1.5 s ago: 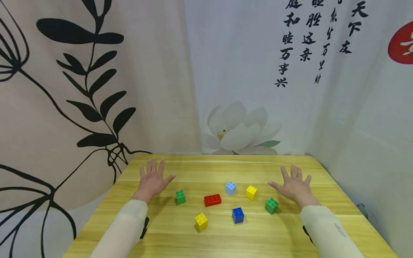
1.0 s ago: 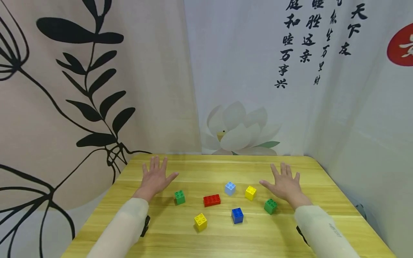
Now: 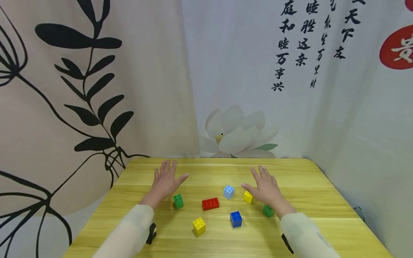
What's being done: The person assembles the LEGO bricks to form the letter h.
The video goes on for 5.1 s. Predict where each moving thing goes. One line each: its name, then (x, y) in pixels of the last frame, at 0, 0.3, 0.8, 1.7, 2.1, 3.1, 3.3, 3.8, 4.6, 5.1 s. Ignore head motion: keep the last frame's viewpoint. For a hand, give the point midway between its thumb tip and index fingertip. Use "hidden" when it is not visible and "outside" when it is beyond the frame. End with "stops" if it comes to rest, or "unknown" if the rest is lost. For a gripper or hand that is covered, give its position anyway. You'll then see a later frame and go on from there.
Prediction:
yellow square brick: (199, 226) (199, 226) (199, 226) (199, 226) (199, 226) (199, 225) (199, 225) (205, 218) (212, 212) (212, 213)
dark blue square brick: (236, 219) (236, 219) (236, 219) (236, 219) (236, 219) (235, 219) (235, 219) (235, 218) (227, 206) (217, 203)
left hand: (178, 167) (180, 167) (190, 175) (192, 204) (193, 218) (195, 225) (195, 225) (201, 217) (208, 211) (207, 210)
right hand: (243, 176) (240, 177) (235, 180) (230, 200) (231, 210) (233, 216) (233, 216) (232, 214) (223, 203) (214, 199)

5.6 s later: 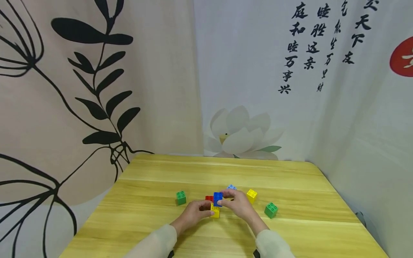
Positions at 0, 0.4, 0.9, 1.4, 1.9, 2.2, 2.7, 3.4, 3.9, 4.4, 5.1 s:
right hand: (215, 197) (213, 199) (212, 200) (212, 201) (212, 202) (212, 202) (213, 201) (212, 200) (211, 201) (210, 202) (220, 205)

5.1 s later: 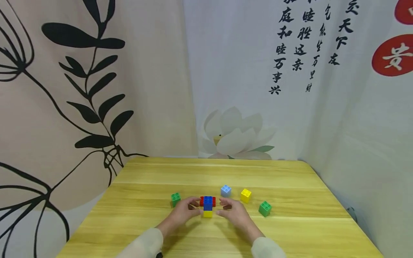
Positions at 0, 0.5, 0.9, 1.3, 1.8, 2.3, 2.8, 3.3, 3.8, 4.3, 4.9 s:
left hand: (198, 205) (192, 188) (195, 175) (206, 169) (226, 169) (240, 180) (240, 190) (240, 192) (242, 193) stops
right hand: (214, 205) (225, 197) (234, 188) (246, 182) (263, 185) (267, 193) (267, 201) (265, 204) (264, 205) stops

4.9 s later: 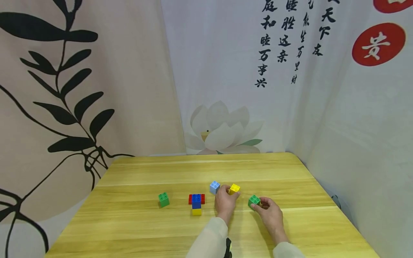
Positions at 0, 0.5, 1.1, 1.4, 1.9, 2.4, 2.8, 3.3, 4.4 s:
yellow square brick: (234, 190) (233, 190) (230, 185) (230, 180) (227, 174) (222, 173) (225, 180) (228, 188) (227, 194)
green square brick: (254, 201) (254, 202) (253, 202) (251, 202) (243, 202) (232, 204) (228, 205) stops
left hand: (231, 190) (229, 191) (226, 185) (226, 179) (222, 172) (218, 171) (220, 177) (223, 186) (222, 190)
right hand: (252, 201) (252, 201) (251, 201) (249, 200) (241, 200) (231, 201) (227, 202) stops

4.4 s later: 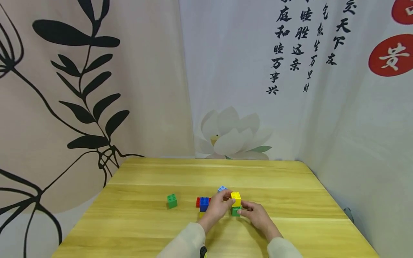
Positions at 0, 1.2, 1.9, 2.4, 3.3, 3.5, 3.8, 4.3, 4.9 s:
left hand: (230, 195) (233, 198) (233, 197) (232, 197) (233, 198) (232, 197) (233, 198) (233, 196) (224, 181)

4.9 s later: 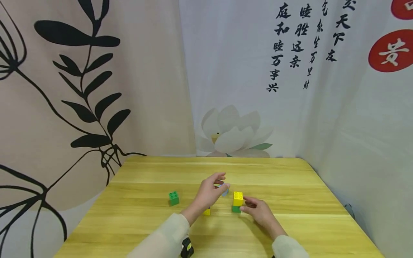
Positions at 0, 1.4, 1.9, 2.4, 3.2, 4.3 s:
long red brick: (200, 199) (200, 199) (200, 199) (200, 199) (200, 199) (203, 189)
left hand: (224, 178) (193, 188) (194, 192) (195, 195) (196, 197) (195, 190)
right hand: (237, 202) (237, 192) (236, 195) stops

